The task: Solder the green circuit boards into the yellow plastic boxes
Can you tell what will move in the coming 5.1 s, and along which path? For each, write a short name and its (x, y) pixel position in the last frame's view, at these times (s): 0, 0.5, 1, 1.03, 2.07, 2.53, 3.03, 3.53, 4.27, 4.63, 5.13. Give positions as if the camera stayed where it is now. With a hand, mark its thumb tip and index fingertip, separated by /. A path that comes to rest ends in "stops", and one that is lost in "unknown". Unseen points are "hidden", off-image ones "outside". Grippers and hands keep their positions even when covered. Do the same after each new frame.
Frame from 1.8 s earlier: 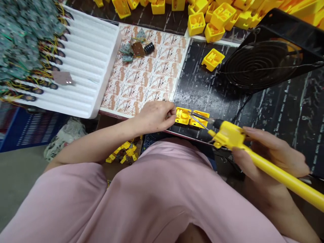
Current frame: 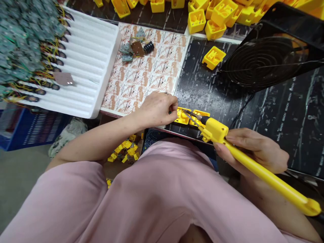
yellow soldering gun: (235, 150) (240, 148) (240, 127) (234, 128) (209, 101) (211, 103) (255, 135) (236, 151) (237, 150) (241, 150) (243, 146)
yellow plastic box: (182, 116) (182, 116) (181, 116) (182, 116) (166, 110) stops
yellow plastic box: (200, 118) (200, 118) (200, 118) (200, 118) (182, 112) stops
green circuit board with wires: (138, 49) (138, 49) (138, 49) (138, 49) (96, 2) (157, 62) (164, 80) stops
left hand: (173, 111)/(172, 112) (171, 111)/(173, 113) (174, 113)/(174, 113) (175, 113)/(175, 112) (161, 58)/(161, 55) (165, 27)/(160, 35) (173, 106)/(172, 109) (177, 108)/(173, 111) (176, 109)/(172, 111) (177, 110)/(173, 111) (152, 101)/(153, 99)
right hand: (211, 142)/(221, 141) (219, 144)/(226, 146) (216, 132)/(217, 115) (214, 130)/(214, 115) (179, 125)/(189, 105) (185, 122)/(193, 105) (242, 148)/(274, 112) (218, 144)/(231, 132) (225, 148)/(230, 150) (220, 143)/(230, 138) unknown

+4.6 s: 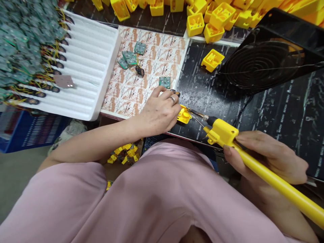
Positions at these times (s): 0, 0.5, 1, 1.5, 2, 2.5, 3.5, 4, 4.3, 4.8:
yellow soldering gun: (240, 152) (242, 148) (244, 145) (227, 150) (233, 152) (245, 147) (230, 149) (231, 149) (231, 149) (239, 147)
left hand: (177, 111)/(173, 113) (153, 103)/(154, 101) (176, 104)/(176, 108) stops

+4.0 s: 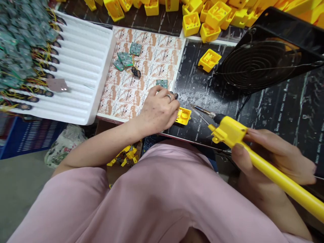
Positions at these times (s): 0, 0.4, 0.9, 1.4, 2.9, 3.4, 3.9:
yellow soldering gun: (230, 151) (230, 151) (239, 149) (262, 136) (280, 126) (250, 141) (224, 154)
left hand: (177, 107)/(173, 110) (177, 107)/(173, 110) (177, 106)/(173, 110) (180, 102)/(175, 101) (168, 108)/(168, 107) (175, 107)/(172, 110) (176, 106)/(172, 111)

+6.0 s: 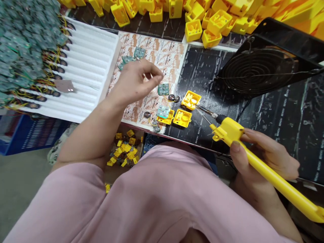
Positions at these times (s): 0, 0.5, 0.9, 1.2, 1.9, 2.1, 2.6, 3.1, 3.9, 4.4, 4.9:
yellow soldering gun: (243, 148) (240, 141) (238, 135) (230, 132) (251, 132) (245, 128) (207, 91) (195, 92) (197, 90) (210, 83) (204, 92)
green circuit board with wires: (163, 89) (163, 89) (163, 89) (163, 89) (163, 89) (163, 89) (179, 93) (181, 88) (181, 87) (174, 91) hidden
left hand: (164, 83)/(163, 81) (180, 91)/(179, 92) (183, 94)/(182, 95) (185, 93)/(183, 95) (186, 91)/(186, 90) (174, 77)/(176, 78) (175, 92)/(173, 97) (174, 94)/(177, 96) (177, 89)/(172, 94) (176, 90)/(175, 90) (180, 97)/(179, 100)

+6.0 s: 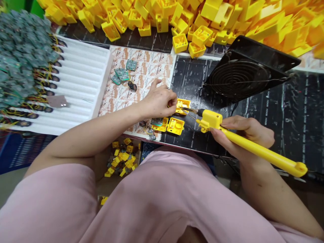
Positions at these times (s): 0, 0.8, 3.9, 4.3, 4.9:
yellow soldering gun: (230, 136) (235, 133) (320, 132) (294, 132) (260, 132)
yellow plastic box: hidden hidden hidden (157, 51) (149, 58)
yellow plastic box: hidden hidden hidden (174, 73) (166, 86)
left hand: (173, 106)/(171, 108) (174, 106)/(171, 109) (224, 18)/outside (194, 53)/(206, 38) (178, 128)/(203, 128)
right hand: (209, 130)/(221, 131) (211, 129)/(227, 128) (291, 142)/outside unknown

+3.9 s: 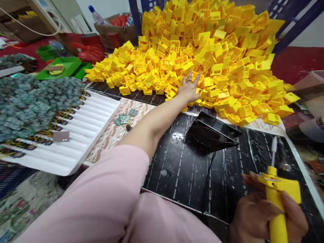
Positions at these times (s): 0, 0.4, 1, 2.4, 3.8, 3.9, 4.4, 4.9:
yellow soldering gun: (276, 196) (256, 193) (229, 190) (164, 153) (174, 161) (168, 171) (197, 167) (191, 173)
yellow plastic box: hidden (154, 106) (147, 111) stops
yellow plastic box: hidden (165, 121) (157, 133) stops
yellow plastic box: hidden hidden (161, 161) (136, 166) (150, 167) (149, 165) (134, 161) (134, 161)
yellow plastic box: hidden hidden (180, 168) (154, 161) (166, 170) (159, 177) (165, 174) (164, 174)
yellow plastic box: hidden hidden (189, 178) hidden hidden (185, 175) (184, 175) (181, 178)
left hand: (198, 94)/(198, 75) (180, 111)/(188, 103) (163, 174)/(186, 176) (133, 170)/(142, 161) (148, 170)/(155, 160) (147, 170)/(154, 159) (168, 186)/(171, 160) (159, 178)/(169, 163)

